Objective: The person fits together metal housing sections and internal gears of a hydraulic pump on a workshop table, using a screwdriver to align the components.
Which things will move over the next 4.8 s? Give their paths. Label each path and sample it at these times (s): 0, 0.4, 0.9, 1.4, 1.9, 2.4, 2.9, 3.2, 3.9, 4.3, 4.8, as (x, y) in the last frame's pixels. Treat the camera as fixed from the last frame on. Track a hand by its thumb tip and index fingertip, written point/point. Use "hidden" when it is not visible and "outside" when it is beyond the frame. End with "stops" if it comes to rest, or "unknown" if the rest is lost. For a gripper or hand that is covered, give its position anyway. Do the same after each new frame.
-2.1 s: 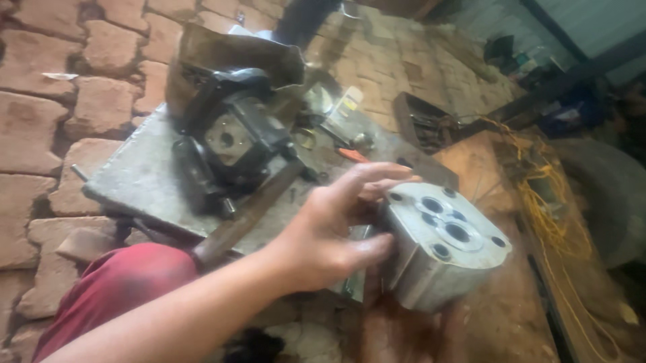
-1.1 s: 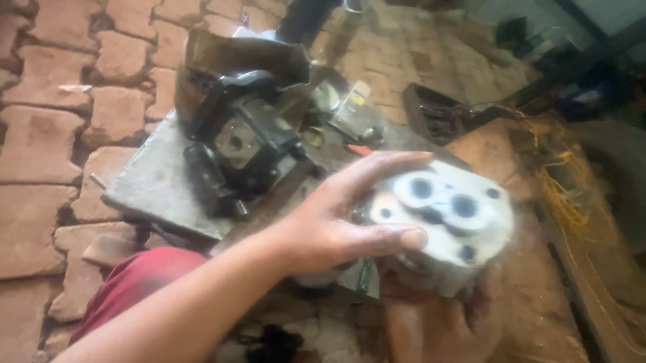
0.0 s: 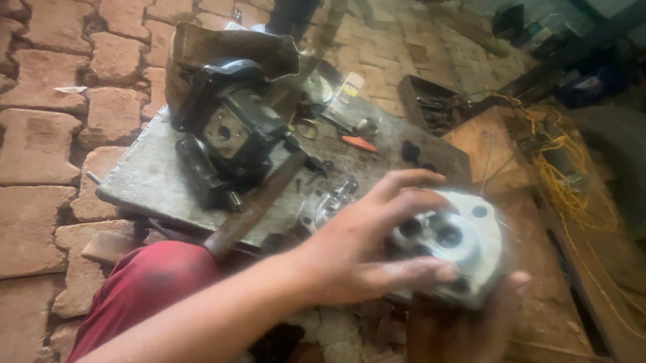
silver aluminium pump housing: (459, 249) (443, 258) (443, 265) (430, 271) (433, 239) (419, 234) (433, 247) (447, 255) (422, 312) (371, 296) (337, 338)
figure-eight metal bushing block: (436, 234) (426, 246) (418, 243) hidden hidden hidden (373, 231) (389, 241) (429, 268) (417, 271) (374, 348)
left hand: (436, 282)/(441, 215) (443, 287)/(435, 220) (429, 274)/(419, 217) (412, 228)/(408, 203) (450, 301)/(442, 189) (416, 241)/(404, 168) (398, 269)/(421, 197) (405, 249)/(439, 196) (409, 288)/(411, 257) (414, 293)/(427, 233) (378, 357)/(400, 309)
right hand: (528, 263)/(467, 212) (507, 266)/(445, 226) (466, 305)/(435, 243) (489, 298)/(428, 243) (470, 271)/(426, 243) (423, 272)/(449, 235) (417, 265)/(473, 227) (433, 255)/(509, 248) (446, 320)/(459, 290) (423, 310)/(446, 290) outside/(389, 350)

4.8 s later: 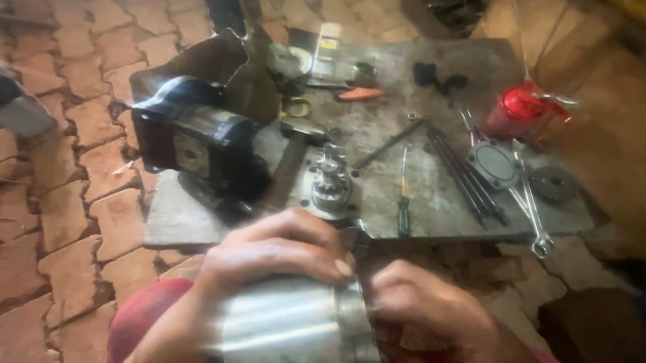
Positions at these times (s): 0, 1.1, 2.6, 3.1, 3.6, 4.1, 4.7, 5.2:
silver aluminium pump housing: (283, 323) hidden (171, 152) (164, 168) (178, 160) (187, 145) (173, 204) (162, 209)
figure-eight metal bushing block: (351, 318) hidden (448, 224) (442, 208) (430, 199) (451, 167) (513, 170) (347, 144)
left hand: (314, 334)/(340, 275) (336, 334)/(365, 313) (130, 168)/(158, 143) (113, 168)/(142, 145) (126, 150)/(155, 132) (144, 147)/(158, 136) (182, 163)/(215, 127) (179, 171)/(216, 141)
right hand: (380, 346)/(367, 316) (417, 350)/(394, 345) (442, 246)/(437, 208) (418, 237)/(411, 192) (428, 219)/(428, 177) (457, 179)/(449, 135) (510, 114)/(476, 118) (344, 157)/(355, 122)

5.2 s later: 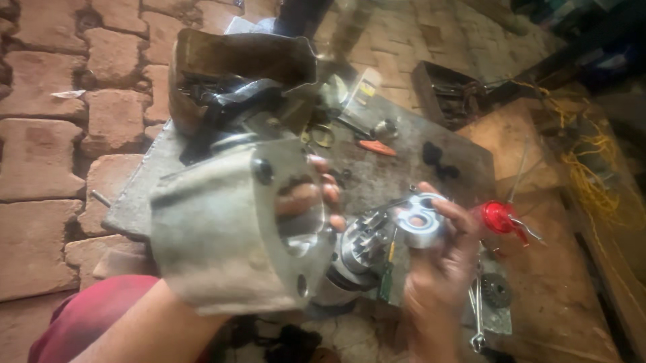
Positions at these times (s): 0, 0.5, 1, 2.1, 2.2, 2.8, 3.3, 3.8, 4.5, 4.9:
silver aluminium pump housing: (242, 227) (252, 235) (223, 232) (238, 244) (240, 247) (244, 242) (283, 220) (307, 210) (312, 212) (358, 255)
figure-eight metal bushing block: (420, 219) (406, 222) (398, 224) (391, 236) (391, 238) (398, 239) (385, 243) (380, 224) (387, 220) (387, 220)
left hand: (283, 197)/(321, 175) (275, 184)/(326, 182) (284, 203)/(312, 185) (263, 201)/(318, 182) (254, 204)/(316, 188) (285, 210)/(328, 192) (278, 184)/(322, 180) (271, 192)/(303, 189) (276, 198)/(305, 192) (319, 237)/(345, 191)
right hand: (411, 228)/(439, 205) (399, 231)/(412, 201) (398, 240)/(400, 212) (374, 266)/(388, 216) (372, 265)/(388, 217) (381, 265)/(392, 224) (382, 262)/(383, 225) (367, 245)/(389, 204) (367, 252)/(426, 200) (335, 346)/(442, 296)

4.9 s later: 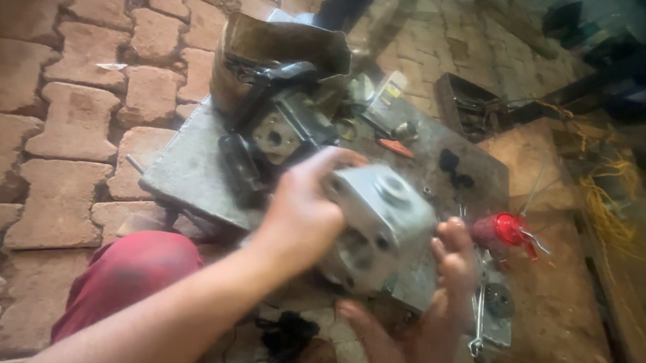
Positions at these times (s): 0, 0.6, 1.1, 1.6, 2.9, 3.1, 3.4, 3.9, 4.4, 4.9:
silver aluminium pump housing: (376, 224) (430, 295) (453, 297) outside (513, 264) (517, 261) (518, 254) (468, 274) (484, 257) (497, 243)
left hand: (340, 204)/(369, 163) (402, 268)/(417, 200) (428, 259)/(426, 214) (428, 218)/(426, 184) (402, 216)/(400, 186) (406, 212)/(403, 185) (419, 228)/(408, 192) (444, 310)/(446, 214) (337, 106)/(327, 67) (346, 181)/(346, 125)
right hand: (349, 302)/(459, 256) (378, 319)/(489, 268) (391, 318)/(502, 278) (473, 335)/(500, 277) (570, 283)/(510, 225) (574, 276)/(516, 228) (560, 279)/(535, 228) (525, 309)/(520, 237) (508, 230)/(486, 176) (505, 206)/(472, 160)

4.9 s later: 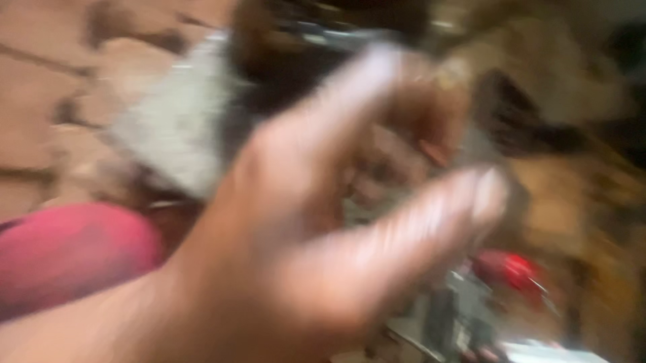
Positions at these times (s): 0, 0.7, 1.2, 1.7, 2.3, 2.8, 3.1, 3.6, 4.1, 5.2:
silver aluminium pump housing: (545, 354) outside outside (578, 340) (510, 252) (497, 243) (509, 246) (541, 296) (528, 319) (527, 296)
left hand: (416, 266)/(444, 171) outside/(497, 362) outside/(587, 357) (470, 249)/(469, 212) (446, 231)/(438, 205) (439, 245)/(428, 206) (440, 280)/(418, 196) (387, 312)/(414, 192) (382, 296)/(404, 197) (388, 305)/(408, 214)
right hand: (585, 324)/(540, 229) outside/(634, 276) outside/(591, 318) outside/(591, 302) (547, 296)/(530, 236) (526, 281)/(547, 230) (540, 287)/(555, 238) (573, 339)/(558, 287) (559, 354)/(545, 305) (602, 352)/(536, 264)

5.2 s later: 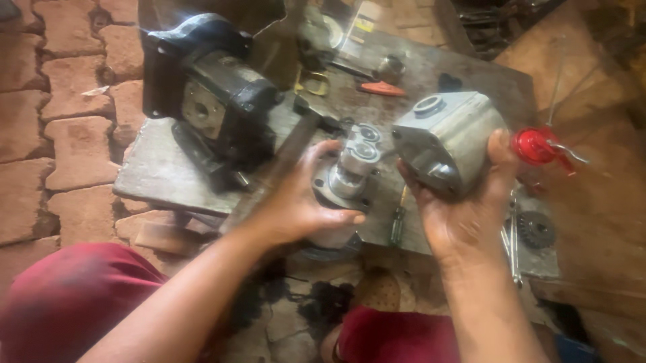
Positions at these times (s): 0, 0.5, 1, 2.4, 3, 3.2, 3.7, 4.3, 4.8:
silver aluminium pump housing: (449, 141) (424, 125) (404, 118) (426, 115) (454, 217) (419, 260) (421, 195) (419, 149) (385, 122)
left hand: (360, 222)/(341, 144) (360, 226)/(337, 141) (360, 225)/(333, 138) (359, 230)/(326, 127) (370, 312)/(369, 112) (367, 315)/(361, 169) (399, 223)/(400, 217) (367, 210)/(318, 38) (302, 105)/(335, 107)
right hand: (506, 139)/(459, 112) (470, 117)/(432, 91) (438, 110)/(415, 83) (456, 118)/(445, 86) (422, 199)/(459, 113) (413, 238)/(488, 133) (343, 263)/(472, 154) (415, 186)/(473, 118) (387, 152)/(432, 89)

